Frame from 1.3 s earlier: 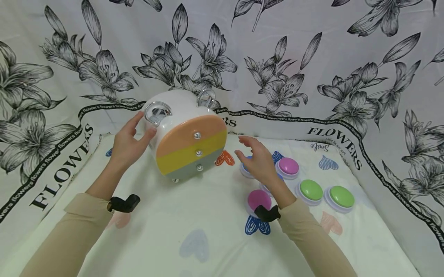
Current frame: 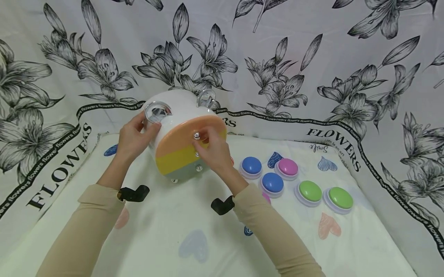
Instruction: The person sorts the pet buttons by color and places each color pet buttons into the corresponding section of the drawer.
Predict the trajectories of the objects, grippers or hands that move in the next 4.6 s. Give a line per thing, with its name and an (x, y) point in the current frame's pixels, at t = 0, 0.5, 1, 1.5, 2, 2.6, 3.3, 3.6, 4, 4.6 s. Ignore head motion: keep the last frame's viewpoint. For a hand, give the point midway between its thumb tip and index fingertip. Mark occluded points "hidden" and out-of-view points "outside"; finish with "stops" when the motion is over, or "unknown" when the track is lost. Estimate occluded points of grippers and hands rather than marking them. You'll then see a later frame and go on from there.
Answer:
orange drawer with silver knob: (191, 132) (191, 133) (194, 135) (196, 140) (198, 144) (201, 149) (203, 154) stops
right hand: (191, 137) (191, 135) (195, 138) (201, 145) (206, 153) (210, 160) (214, 170) (216, 172) (215, 172) (235, 176)

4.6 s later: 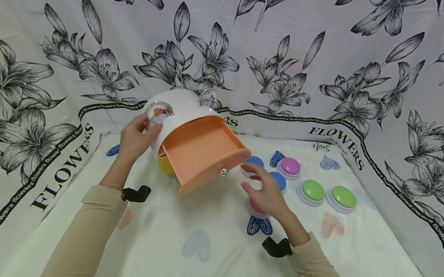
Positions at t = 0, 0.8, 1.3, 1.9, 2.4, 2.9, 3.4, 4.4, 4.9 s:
pink pet button: (257, 206) (257, 206) (262, 202) (262, 202) (263, 203) (268, 195) (275, 175) (268, 140) (249, 129)
right hand: (237, 175) (257, 194) (258, 200) (256, 202) (257, 202) (262, 194) (270, 174) (264, 138) (245, 128)

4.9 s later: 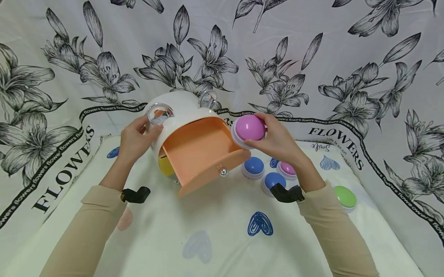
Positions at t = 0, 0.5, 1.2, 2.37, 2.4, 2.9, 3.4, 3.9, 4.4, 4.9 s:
pink pet button: (248, 129) (226, 130) (196, 141) (183, 152) stops
right hand: (245, 129) (221, 129) (191, 140) (179, 151) (180, 151) (177, 149) (186, 140) (216, 122) (252, 121) (272, 135)

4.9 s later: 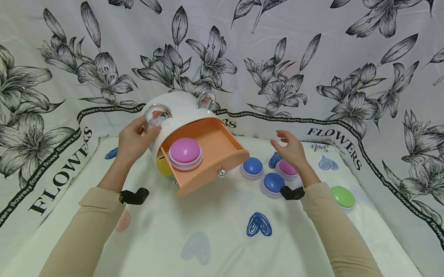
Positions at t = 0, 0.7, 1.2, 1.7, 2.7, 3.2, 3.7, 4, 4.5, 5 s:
pink pet button: (287, 168) (287, 168) (287, 167) (287, 168) (287, 159) (281, 148) (273, 138) (266, 131) (247, 126) (225, 128)
right hand: (270, 135) (284, 155) (288, 163) (287, 167) (286, 158) (280, 146) (271, 137) (264, 130) (245, 125) (223, 127)

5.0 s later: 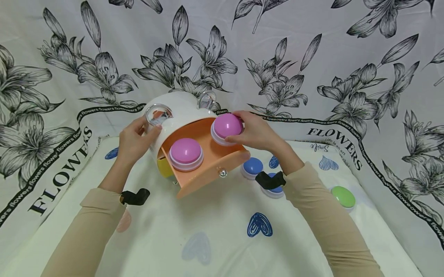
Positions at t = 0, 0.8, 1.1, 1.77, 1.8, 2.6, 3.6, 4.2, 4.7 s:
pink pet button: (227, 128) (215, 138) stops
right hand: (223, 127) (210, 137) (211, 137) (210, 139) (210, 139) (211, 131) (228, 149) (226, 172) (217, 175)

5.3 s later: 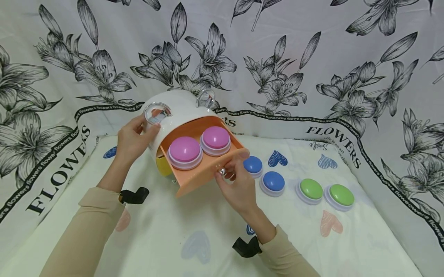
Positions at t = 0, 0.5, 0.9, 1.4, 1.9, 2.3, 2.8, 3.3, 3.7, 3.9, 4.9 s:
orange drawer with silver knob: (205, 158) (204, 156) (202, 152) (198, 146) (195, 140) (193, 135) stops
right hand: (215, 172) (214, 169) (211, 161) (204, 151) (197, 143) (193, 139) (191, 136) (190, 135) (194, 146) (195, 152) (193, 154)

